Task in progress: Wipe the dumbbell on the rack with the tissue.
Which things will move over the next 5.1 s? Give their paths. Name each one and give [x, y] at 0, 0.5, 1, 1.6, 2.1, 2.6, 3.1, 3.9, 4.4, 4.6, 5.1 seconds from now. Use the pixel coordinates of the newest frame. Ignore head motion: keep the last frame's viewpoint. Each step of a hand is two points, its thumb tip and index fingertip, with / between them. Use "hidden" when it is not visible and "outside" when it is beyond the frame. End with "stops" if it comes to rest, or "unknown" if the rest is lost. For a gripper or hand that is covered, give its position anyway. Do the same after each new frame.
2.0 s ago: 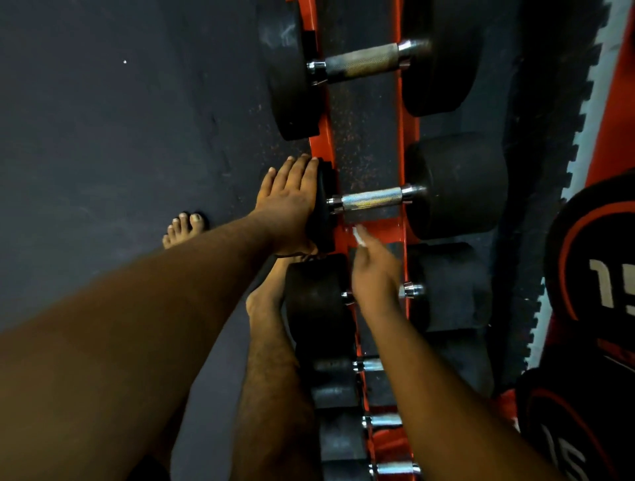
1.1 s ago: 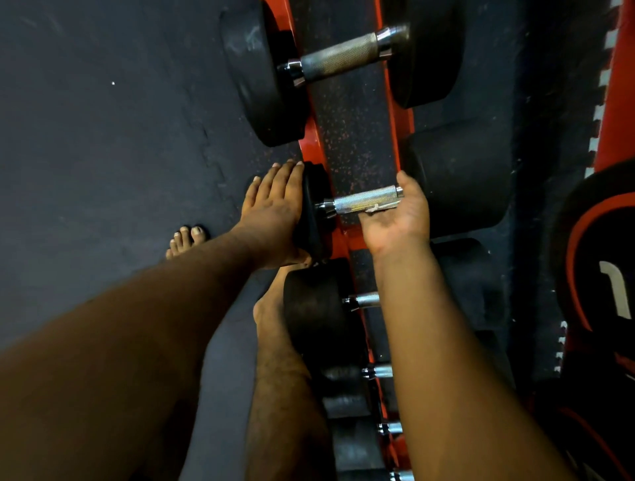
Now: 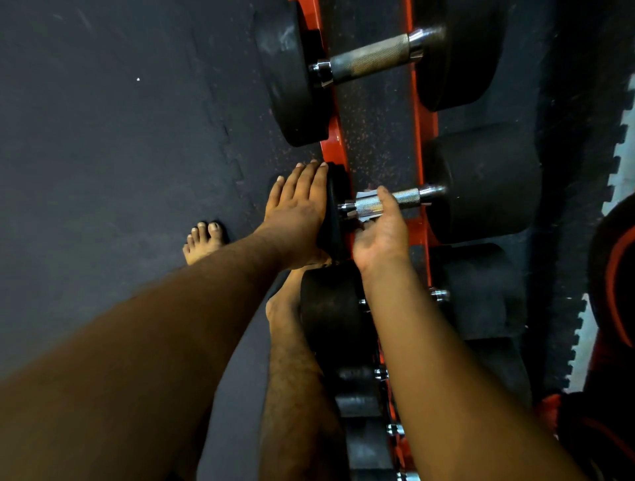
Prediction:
folded white tissue: [366, 204] [390, 202] [408, 193] [410, 209] [367, 210] [394, 203] [400, 189] hidden hidden hidden hidden
left hand: [334, 261]/[318, 160] [332, 260]/[320, 161] [333, 261]/[320, 160] [334, 260]/[321, 161] [338, 261]/[319, 160] [336, 260]/[319, 160] [333, 258]/[321, 160] [357, 354]/[339, 285] [350, 349]/[338, 272] stops
right hand: [370, 187]/[360, 190] [401, 184]/[398, 189] [414, 178]/[406, 181] [416, 180]/[409, 183] [367, 190]/[361, 195] [396, 217]/[397, 195] [394, 232]/[406, 187] [382, 320]/[371, 295] [380, 325]/[372, 295] [370, 308]/[367, 284] [372, 321]/[372, 287]

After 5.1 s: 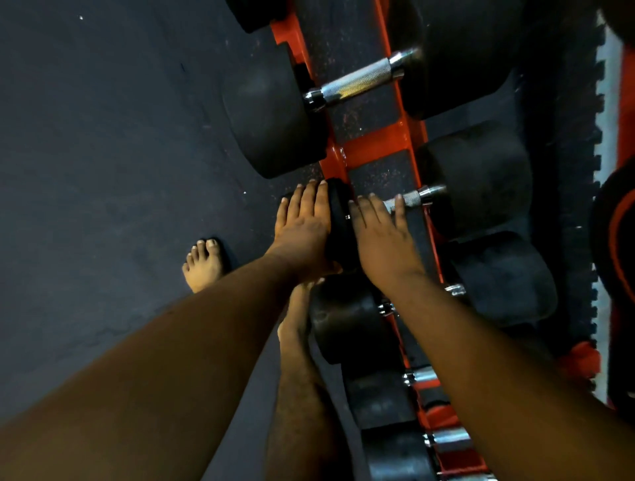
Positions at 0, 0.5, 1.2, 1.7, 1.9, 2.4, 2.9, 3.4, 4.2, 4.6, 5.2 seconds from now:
folded white tissue: hidden hidden hidden [417, 195] [410, 202] [395, 218] [405, 202] [409, 204] [380, 212] [393, 214] [369, 232]
right hand: [363, 236]/[357, 200] [378, 241]/[366, 207] [388, 229]/[379, 205] [399, 222]/[385, 192] [366, 223]/[350, 198] [402, 208]/[398, 200] [417, 176]/[407, 178] [415, 176]/[406, 177] [383, 201]/[377, 202] [396, 191]/[394, 190] [365, 239]/[366, 223]

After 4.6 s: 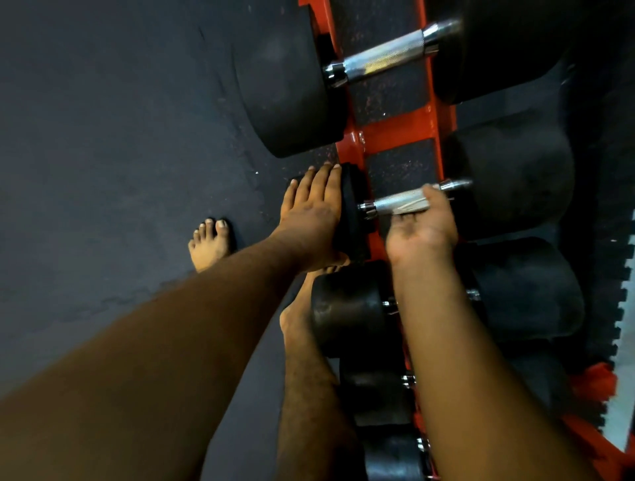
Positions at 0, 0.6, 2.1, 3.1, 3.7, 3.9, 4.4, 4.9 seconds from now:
folded white tissue: [410, 207] [382, 225] hidden hidden [409, 213] [427, 197] [404, 201] [400, 234]
right hand: [416, 182]/[414, 181] [377, 232]/[379, 215] [377, 216]/[369, 182] [381, 215]/[371, 195] [415, 210]/[415, 201] [433, 183]/[428, 177] [403, 181]/[403, 184] [402, 239]/[407, 223]

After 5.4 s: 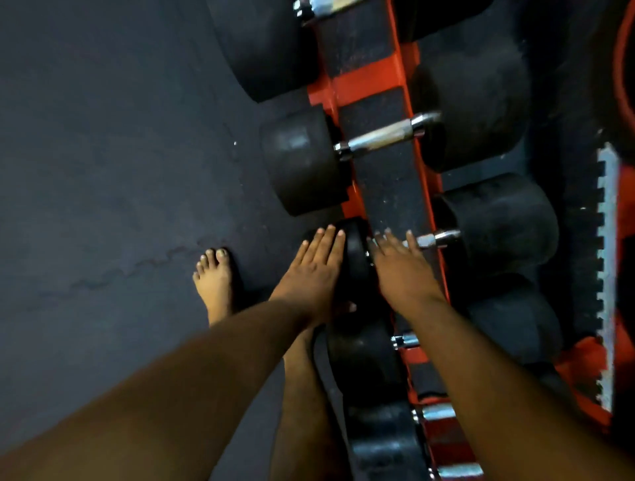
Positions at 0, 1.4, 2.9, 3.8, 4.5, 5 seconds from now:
folded white tissue: hidden hidden [426, 245] [406, 249] [381, 239] [392, 240]
right hand: [384, 261]/[371, 235] [407, 268]/[393, 242] [433, 226]/[425, 223] [410, 240]/[400, 239] [392, 251]/[382, 227] [407, 267]/[400, 228]

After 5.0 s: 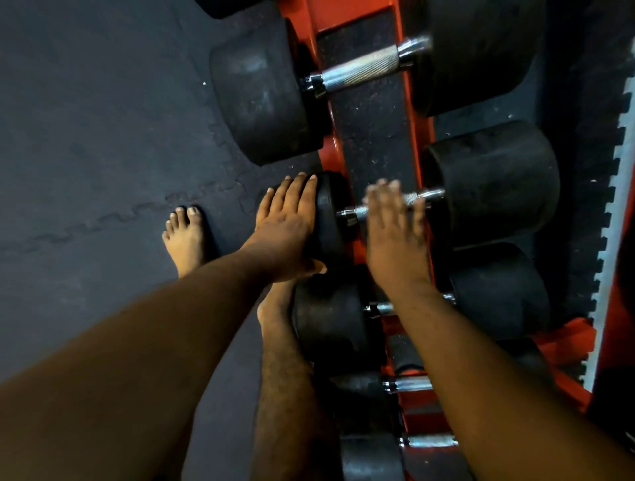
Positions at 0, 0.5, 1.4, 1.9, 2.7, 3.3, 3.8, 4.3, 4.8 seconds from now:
folded white tissue: [369, 199] [412, 197] [364, 204] [406, 197] [361, 246] [407, 211] [385, 200] [363, 236] hidden
left hand: [327, 271]/[308, 172] [327, 273]/[308, 173] [328, 273]/[309, 173] [327, 272]/[309, 172] [329, 273]/[309, 172] [328, 270]/[310, 171] [326, 270]/[311, 172] [325, 269]/[310, 173] [347, 363]/[340, 289]
right hand: [384, 231]/[378, 186] [387, 227]/[385, 188] [381, 243]/[368, 205] [388, 227]/[382, 199] [368, 256]/[358, 236] [414, 188]/[410, 187] [389, 185]/[387, 187] [356, 239]/[357, 227] [383, 319]/[370, 292]

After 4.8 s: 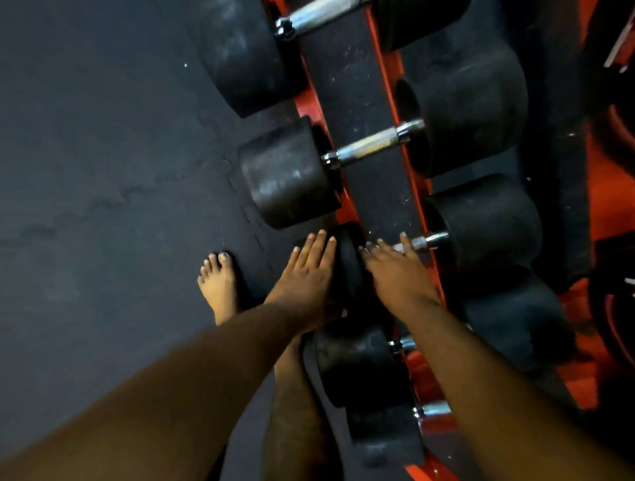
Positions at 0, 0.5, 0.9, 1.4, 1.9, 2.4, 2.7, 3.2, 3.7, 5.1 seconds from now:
folded white tissue: hidden hidden hidden hidden hidden [403, 282] [408, 249] [384, 253] [381, 261] [397, 239]
left hand: [345, 308]/[331, 232] [359, 309]/[333, 225] stops
right hand: [379, 268]/[363, 243] [374, 265]/[366, 246] [379, 264]/[371, 251] [405, 280]/[389, 247] [406, 261]/[400, 236] [403, 286]/[401, 269] [414, 231]/[405, 232] [383, 236]/[379, 238] [379, 254]/[380, 252] [404, 257]/[401, 228]

